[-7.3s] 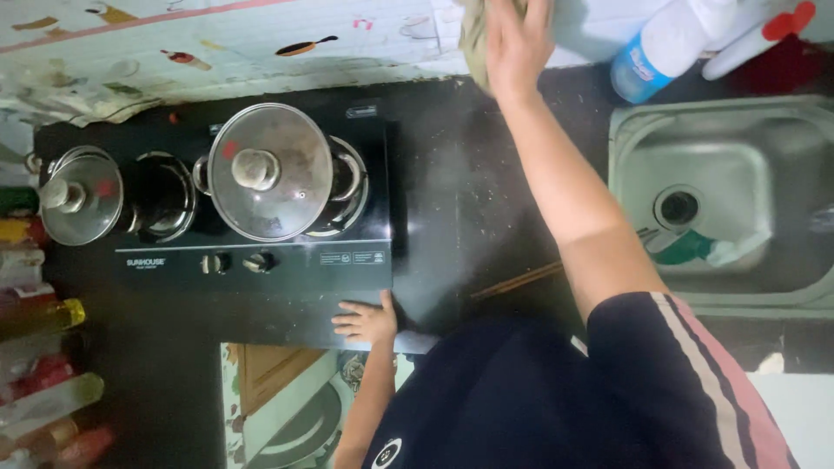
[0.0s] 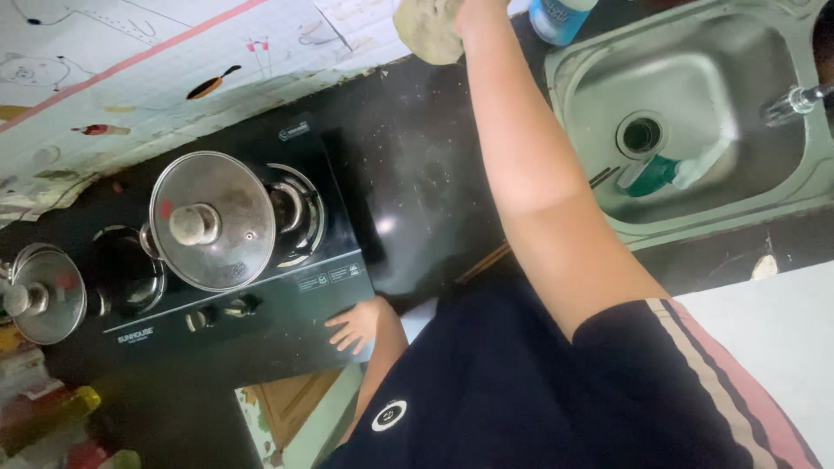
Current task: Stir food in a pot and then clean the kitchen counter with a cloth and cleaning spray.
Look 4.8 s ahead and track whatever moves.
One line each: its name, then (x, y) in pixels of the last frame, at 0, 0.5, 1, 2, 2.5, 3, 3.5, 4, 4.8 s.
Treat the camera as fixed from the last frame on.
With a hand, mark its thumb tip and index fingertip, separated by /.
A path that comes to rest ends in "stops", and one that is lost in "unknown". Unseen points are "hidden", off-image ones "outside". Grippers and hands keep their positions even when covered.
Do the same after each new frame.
olive-beige cleaning cloth: hidden hidden (389, 36) (361, 50) (373, 57) (404, 49) (409, 65) (412, 75) (363, 96)

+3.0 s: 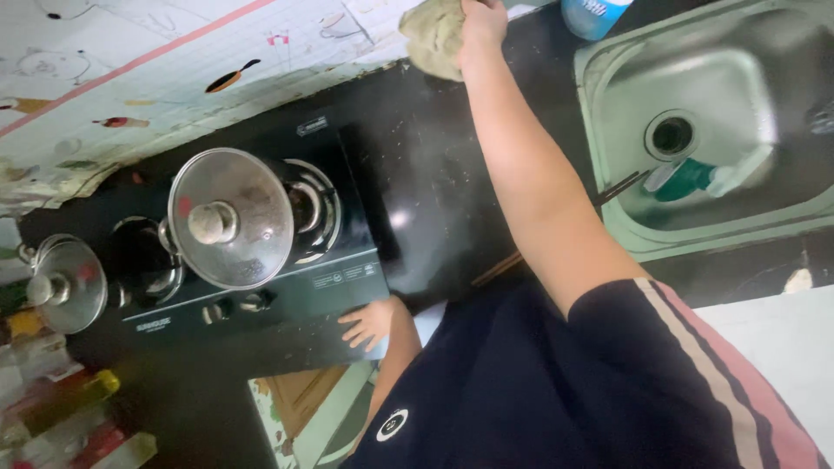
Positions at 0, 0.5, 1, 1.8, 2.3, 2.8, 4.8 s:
olive-beige cleaning cloth: (435, 36) (439, 54) (441, 64) (388, 84) (355, 34) (377, 37) hidden
right hand: outside (474, 6)/(471, 9) (478, 25)/(477, 29) (422, 49)/(412, 50) outside outside unknown

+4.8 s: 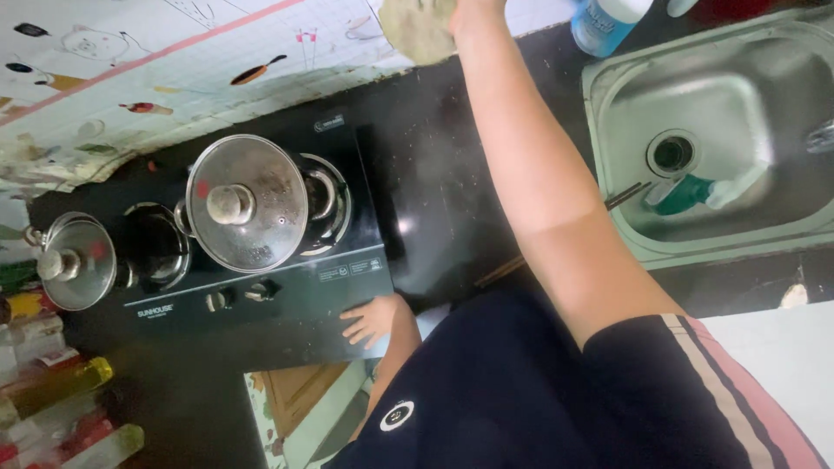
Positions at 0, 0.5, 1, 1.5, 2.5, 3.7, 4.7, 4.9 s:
olive-beige cleaning cloth: hidden hidden hidden hidden (387, 57) (412, 75) (443, 78) (442, 84)
left hand: (368, 298)/(340, 318) (363, 299)/(336, 320) (366, 304)/(340, 323) (368, 306)/(339, 326) (364, 315)/(340, 329) (358, 317)/(335, 331) (364, 320)/(336, 336) (356, 321)/(333, 336)

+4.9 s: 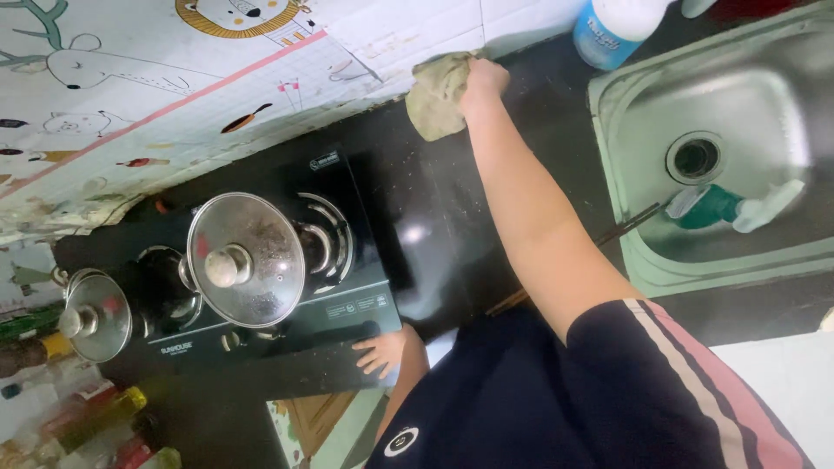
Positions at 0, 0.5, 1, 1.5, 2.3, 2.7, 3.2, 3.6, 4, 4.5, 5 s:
olive-beige cleaning cloth: (439, 95) (428, 89) (396, 80) (398, 57) (374, 63) (387, 56) (430, 91) (499, 156) (504, 213) (453, 303) (349, 322)
left hand: (370, 332)/(348, 348) (377, 330)/(353, 345) (381, 319)/(356, 339) (381, 318)/(357, 339) (383, 319)/(359, 339) (386, 317)/(359, 340) (383, 317)/(357, 339) (382, 296)/(354, 326) (416, 308)/(395, 306) (471, 328)/(427, 299) (352, 320)/(320, 315)
right hand: (472, 54)/(474, 54) (452, 47)/(452, 47) (426, 31)/(428, 33) (422, 3)/(431, 8) outside/(406, 1) outside/(411, 2) (439, 38)/(442, 35) (517, 121)/(518, 116) (520, 186)/(521, 177) (461, 296)/(452, 286) (476, 306)/(465, 295)

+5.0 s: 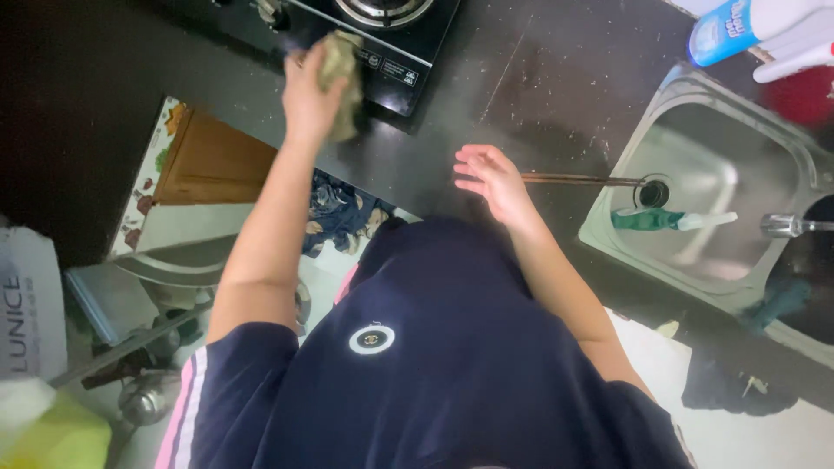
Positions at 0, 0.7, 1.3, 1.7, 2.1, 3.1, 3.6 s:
olive-beige cleaning cloth: (339, 81) (398, 76) (422, 107) (274, 82) (353, 90) (311, 74) (199, 47)
left hand: (345, 81)/(321, 44) (396, 93)/(423, 64) (421, 127)/(443, 100) (279, 110)/(294, 67) (381, 118)/(386, 91) (332, 101)/(341, 74) (232, 56)/(212, 15)
right hand: (472, 158)/(464, 148) (467, 177)/(467, 169) (477, 193)/(487, 177) (468, 200)/(486, 166) (465, 203)/(487, 165) (468, 202)/(486, 162) (472, 208)/(491, 168)

